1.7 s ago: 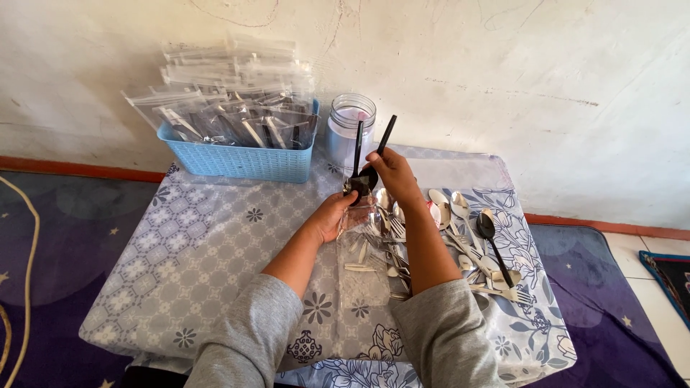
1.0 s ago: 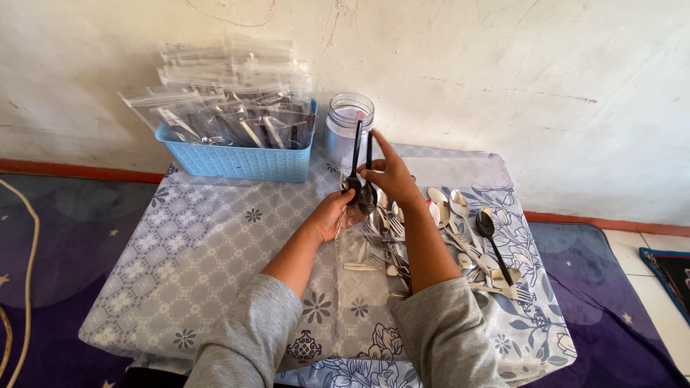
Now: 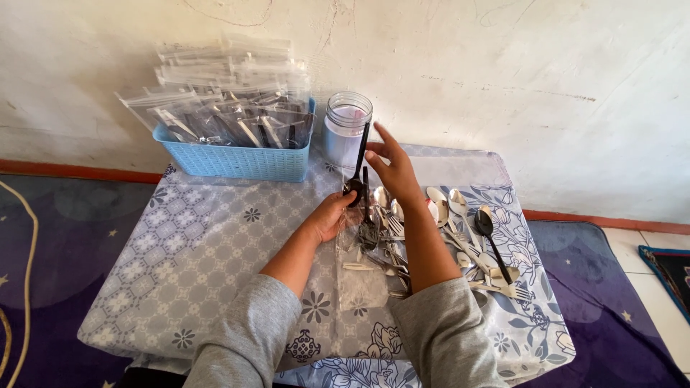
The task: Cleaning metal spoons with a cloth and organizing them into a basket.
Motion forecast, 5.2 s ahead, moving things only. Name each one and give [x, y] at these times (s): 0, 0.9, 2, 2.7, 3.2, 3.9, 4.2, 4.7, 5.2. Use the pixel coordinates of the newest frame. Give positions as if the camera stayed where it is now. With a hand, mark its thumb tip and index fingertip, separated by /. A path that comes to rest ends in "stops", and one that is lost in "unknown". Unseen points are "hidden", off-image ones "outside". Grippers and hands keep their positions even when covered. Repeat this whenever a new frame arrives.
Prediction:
black spoon: [359, 162] [349, 200] [357, 165] [348, 187] [347, 177] [336, 177] [334, 202] stops
black spoon: [367, 207] [362, 204] [386, 179] [366, 184] [366, 196] [352, 193] stops
clear plastic zip bag: [359, 237] [359, 236] [371, 181] [360, 171] [360, 164] [347, 161] [346, 170] stops
left hand: [355, 191]/[361, 195] [358, 190]/[360, 195] [375, 167]/[378, 162] [355, 182]/[358, 161] [354, 162]/[358, 131] [339, 162]/[341, 126] [339, 168]/[341, 125] [323, 160]/[319, 143] [320, 159]/[338, 154]
right hand: [365, 154]/[374, 126] [357, 169]/[360, 153] [395, 152]/[397, 149] [378, 159]/[377, 152] [361, 168]/[415, 98] [352, 182]/[346, 169] [351, 180]/[350, 171] [372, 148]/[387, 135] [373, 157]/[364, 145]

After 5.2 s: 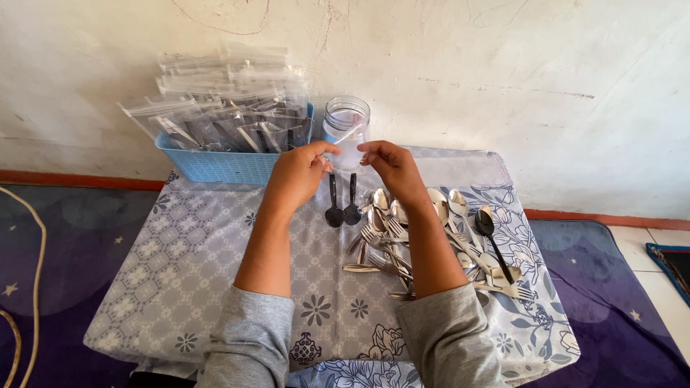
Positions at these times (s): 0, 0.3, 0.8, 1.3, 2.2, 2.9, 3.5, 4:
black spoon: [333, 200] [333, 203] [333, 203] [337, 202] [215, 154] [185, 130] [191, 133] hidden
black spoon: [353, 199] [352, 201] [351, 202] [354, 199] [239, 151] [208, 129] [216, 131] hidden
clear plastic zip bag: [344, 175] [344, 177] [343, 194] [345, 196] [226, 148] [195, 126] [202, 129] [209, 129]
left hand: [319, 162]/[337, 157] [319, 164]/[330, 166] [334, 193]/[329, 179] [343, 188]/[333, 188] [218, 162]/[220, 149] [191, 130]/[185, 124] [195, 150]/[190, 150] [201, 144]/[192, 144]
right hand: [372, 160]/[362, 148] [373, 163]/[360, 152] [353, 190]/[358, 170] [347, 188]/[350, 179] [230, 164]/[241, 156] [203, 129]/[202, 120] [214, 138]/[220, 134] [231, 144]/[223, 141]

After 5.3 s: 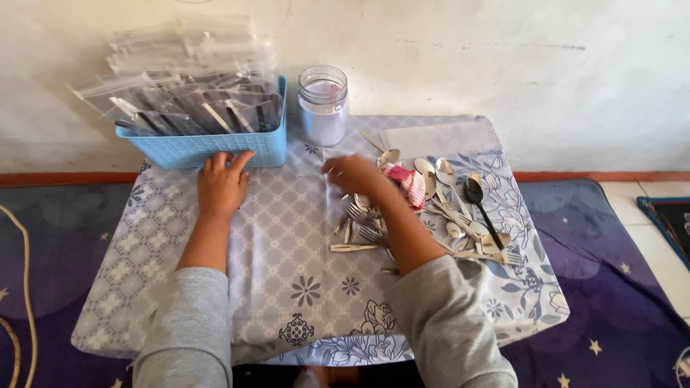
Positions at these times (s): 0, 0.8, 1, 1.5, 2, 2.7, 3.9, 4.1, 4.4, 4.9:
red and white checkered cloth: [408, 184] [397, 167] [376, 173] [347, 198] [341, 167] [344, 172] [357, 161] [364, 157] [350, 164] [343, 174]
metal spoons: hidden [366, 198] [360, 200] [323, 188] [328, 202] [336, 207] [332, 197] [332, 197] [337, 195] [334, 202]
left hand: [244, 174]/[251, 153] [368, 202]/[366, 181] [353, 189]/[358, 177] [308, 162]/[309, 153] [332, 172]/[332, 156] [348, 191]/[349, 166] [341, 188]/[346, 162] [339, 181]/[342, 160] [341, 184]/[321, 151] [346, 183]/[345, 160]
right hand: [335, 178]/[327, 171] [394, 148]/[396, 144] [373, 169]/[373, 157] [349, 192]/[339, 180] [340, 179]/[343, 149] [346, 173]/[343, 161] [359, 164]/[359, 153] [363, 161]/[365, 150] [352, 167]/[351, 153] [348, 169]/[342, 161]

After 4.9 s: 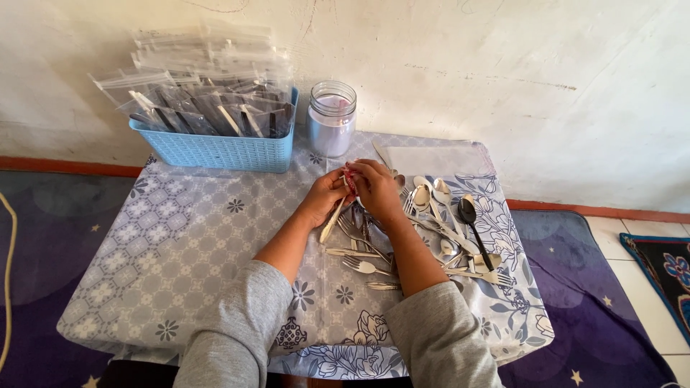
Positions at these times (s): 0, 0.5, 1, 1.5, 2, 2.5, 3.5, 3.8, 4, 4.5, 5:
red and white checkered cloth: [350, 180] [338, 184] [331, 206] [337, 192] [365, 171] stops
left hand: [351, 189]/[350, 166] [320, 163]/[341, 163] [310, 161]/[331, 158] [320, 163]/[335, 158] [346, 191]/[349, 168] [353, 190]/[350, 169] [355, 192]/[353, 188] [356, 193]/[356, 189] [356, 190]/[355, 194] stops
right hand: [355, 175]/[350, 167] [344, 183]/[337, 176] [335, 205]/[327, 200] [340, 192]/[334, 184] [368, 167]/[366, 162] [360, 173]/[367, 157] [365, 169]/[371, 156] [372, 163]/[373, 156] [376, 162]/[373, 158] [373, 164]/[371, 160] [368, 165]/[368, 161]

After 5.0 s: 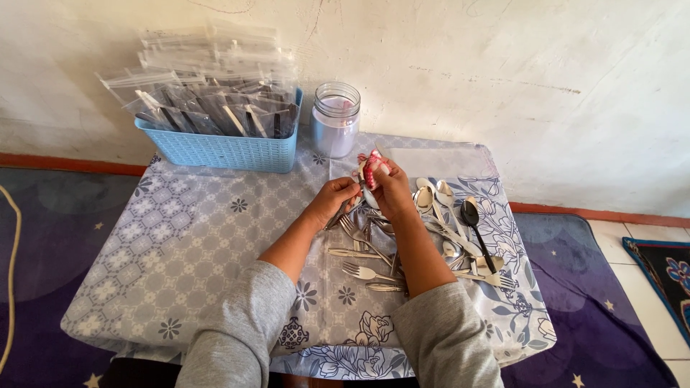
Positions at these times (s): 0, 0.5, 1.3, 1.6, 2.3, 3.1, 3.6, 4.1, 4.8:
red and white checkered cloth: [374, 168] [380, 166] [370, 166] [368, 169] [364, 165] [340, 185] [343, 186] [365, 169] [366, 165]
metal spoons: [350, 196] [353, 194] [352, 202] [353, 204] [350, 201] [342, 174] [344, 173] [351, 187] [345, 195]
left hand: [360, 184]/[359, 192] [356, 181]/[359, 191] [361, 193]/[357, 193] [362, 195]/[357, 196] [360, 189]/[355, 188] [326, 164]/[342, 163] [337, 167]/[348, 164] [349, 178]/[359, 176] [352, 186]/[357, 171]
right hand: [374, 163]/[374, 159] [385, 159]/[382, 156] [363, 171]/[370, 158] [360, 173]/[368, 160] [362, 170]/[366, 160] [347, 193]/[339, 184] [346, 190]/[340, 180] [370, 170]/[369, 160] [366, 167]/[367, 156]

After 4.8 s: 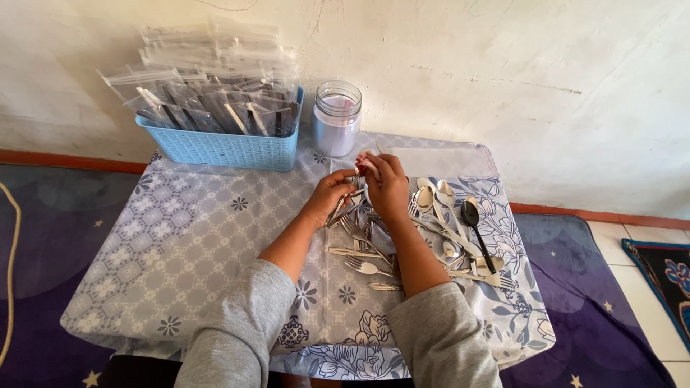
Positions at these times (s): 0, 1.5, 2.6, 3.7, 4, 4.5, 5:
red and white checkered cloth: [367, 166] [364, 171] [383, 163] [349, 173] [361, 168] [347, 177] [339, 187]
left hand: [352, 187]/[358, 172] [349, 191]/[356, 178] [356, 189]/[357, 183] [345, 179]/[352, 176] [351, 184]/[357, 182] [343, 175]/[350, 173] [334, 173]/[342, 170]
right hand: [366, 168]/[368, 157] [364, 174]/[362, 164] [376, 168]/[379, 164] [349, 181]/[349, 168] [365, 176]/[365, 162] [348, 187]/[345, 172] [344, 192]/[337, 179]

